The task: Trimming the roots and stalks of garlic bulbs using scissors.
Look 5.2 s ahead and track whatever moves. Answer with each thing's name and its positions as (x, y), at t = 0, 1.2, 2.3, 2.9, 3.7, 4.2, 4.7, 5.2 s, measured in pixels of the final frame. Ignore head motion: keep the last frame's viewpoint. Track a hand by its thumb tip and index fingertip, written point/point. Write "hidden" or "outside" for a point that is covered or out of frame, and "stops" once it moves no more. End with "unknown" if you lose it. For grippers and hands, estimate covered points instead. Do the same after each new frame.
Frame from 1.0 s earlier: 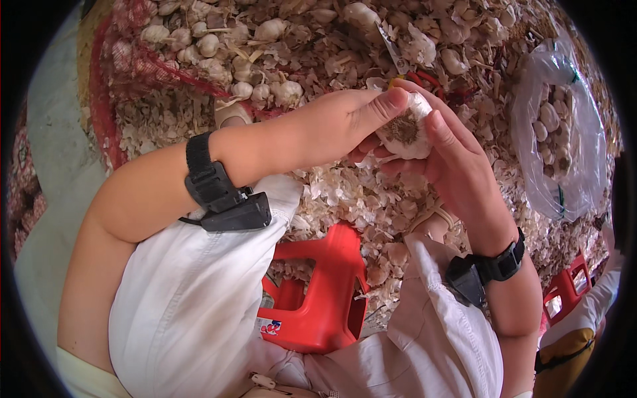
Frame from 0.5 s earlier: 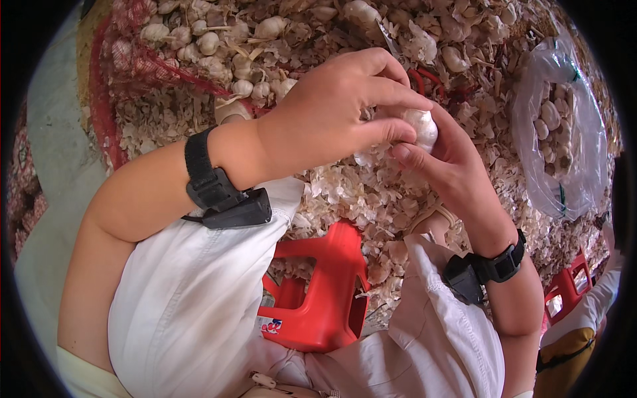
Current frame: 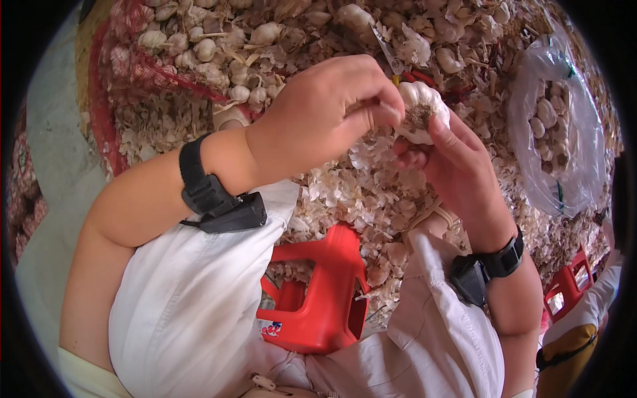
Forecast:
white garlic bulb: (420, 113) (412, 129) (417, 125) (411, 121) (409, 123) (402, 135) (415, 119) (407, 118)
left hand: (387, 119)/(396, 110) (391, 134)/(408, 117) (400, 143)/(415, 96) (394, 113)/(396, 99) (383, 74)/(385, 74) (392, 126)/(388, 117) (389, 123)/(406, 87) (382, 114)/(390, 106)
right hand: (440, 116)/(405, 101) (386, 152)/(387, 130) (425, 127)/(389, 128) (445, 103)/(384, 121) (439, 107)/(390, 127) (420, 121)/(386, 139) (430, 122)/(397, 99) (434, 112)/(393, 95)

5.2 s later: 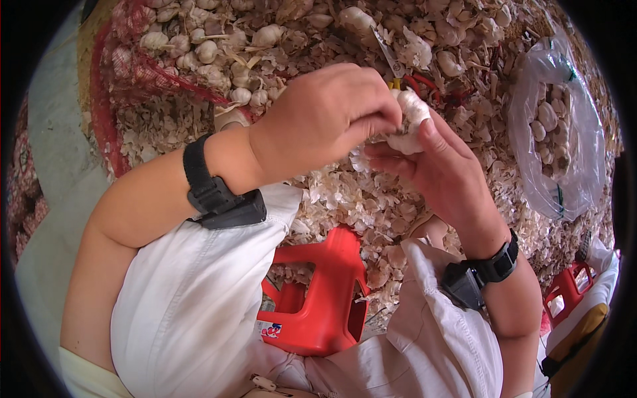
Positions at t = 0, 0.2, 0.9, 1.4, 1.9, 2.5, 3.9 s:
left hand: (381, 118)/(389, 110) (393, 128)/(401, 109) (390, 134)/(398, 121) (391, 134)/(408, 120) (396, 122)/(416, 82) (394, 132)/(408, 111) (350, 96)/(350, 99)
right hand: (433, 116)/(392, 99) (443, 108)/(399, 95) (440, 112)/(387, 117) (437, 115)/(387, 119) (446, 109)/(391, 113) (444, 108)/(394, 114) (563, 125)/(543, 117)

